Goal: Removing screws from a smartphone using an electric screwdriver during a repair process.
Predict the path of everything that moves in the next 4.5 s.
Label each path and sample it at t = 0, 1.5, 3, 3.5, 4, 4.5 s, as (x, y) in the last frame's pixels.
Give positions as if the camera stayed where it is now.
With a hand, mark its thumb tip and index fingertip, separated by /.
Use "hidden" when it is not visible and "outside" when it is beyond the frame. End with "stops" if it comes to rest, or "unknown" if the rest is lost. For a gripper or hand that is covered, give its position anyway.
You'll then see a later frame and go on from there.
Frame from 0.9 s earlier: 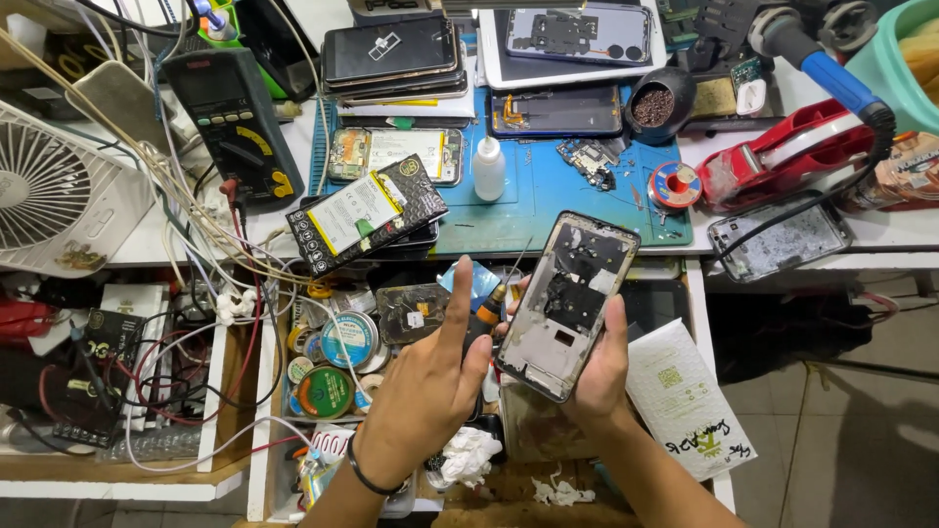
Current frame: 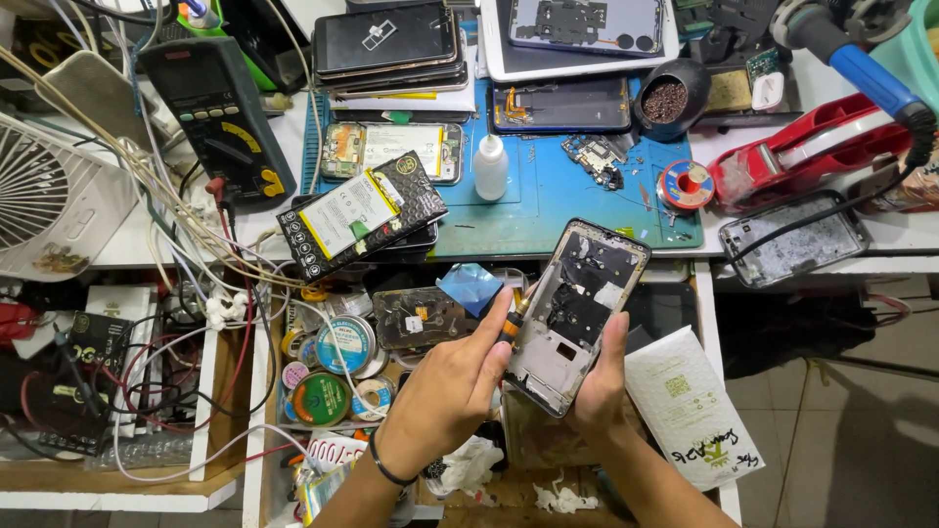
disassembled smartphone frame: (577, 315) (565, 327) (554, 333) (553, 330) (559, 332) (560, 319)
orange and black screwdriver: (511, 326) (506, 318) (494, 310) (485, 309) (484, 315) (477, 311)
left hand: (504, 349)/(509, 288) (499, 341)/(499, 280) (486, 334)/(486, 274) (481, 333)/(479, 273) (480, 341)/(482, 278) (473, 337)/(478, 275)
right hand: (624, 317)/(539, 281) (612, 324)/(521, 288) (602, 321)/(501, 299) (602, 313)/(506, 303) (611, 311)/(518, 311) (611, 291)/(530, 283)

